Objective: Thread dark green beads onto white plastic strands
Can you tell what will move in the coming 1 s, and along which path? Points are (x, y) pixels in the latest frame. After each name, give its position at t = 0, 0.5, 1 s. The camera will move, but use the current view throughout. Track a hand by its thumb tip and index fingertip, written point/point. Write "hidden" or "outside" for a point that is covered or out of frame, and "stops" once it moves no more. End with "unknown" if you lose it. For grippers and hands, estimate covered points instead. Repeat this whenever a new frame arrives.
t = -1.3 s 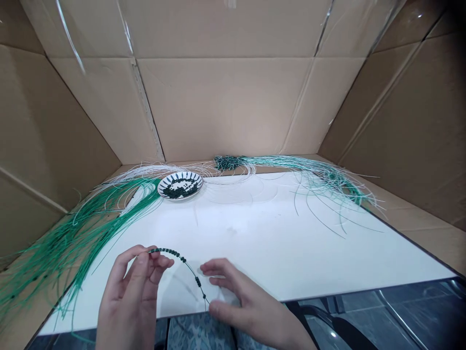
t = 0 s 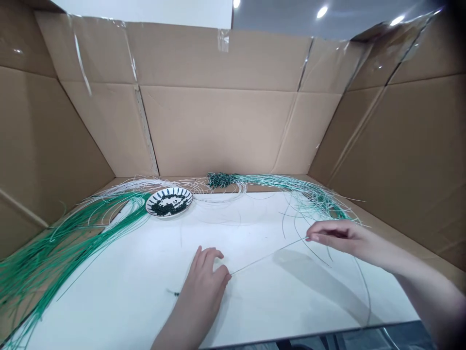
strand threaded with dark green beads: (234, 272) (216, 260) (207, 271)
left hand: (222, 273)/(228, 284) (209, 263)/(215, 268) (184, 287)/(191, 268)
right hand: (307, 232)/(309, 246) (272, 201)/(271, 205) (227, 262)/(215, 259)

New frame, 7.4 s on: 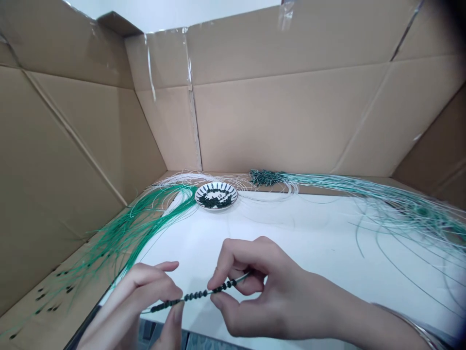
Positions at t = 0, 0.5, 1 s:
left hand: (173, 294)/(182, 302) (173, 300)/(184, 308) (170, 306)/(182, 314)
right hand: (218, 307)/(225, 299) (220, 310)/(225, 297) (216, 299)/(220, 290)

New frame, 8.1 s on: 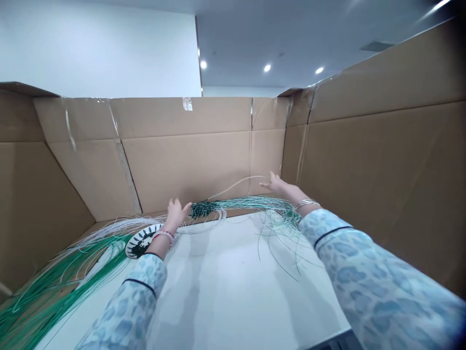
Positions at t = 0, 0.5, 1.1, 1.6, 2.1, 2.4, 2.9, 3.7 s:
thin green plastic strand: hidden hidden hidden outside outside (83, 293) (152, 265) (145, 279)
thin white plastic strand: hidden hidden (156, 283) (149, 283) (152, 298) (154, 285) (157, 265) (151, 276)
right hand: (259, 186)/(260, 181) (223, 251)/(220, 246) (154, 293)/(154, 291) (154, 279)/(154, 286) (162, 296)/(157, 307) (156, 287)/(156, 293) (154, 267)/(156, 271) (142, 285)/(152, 285)

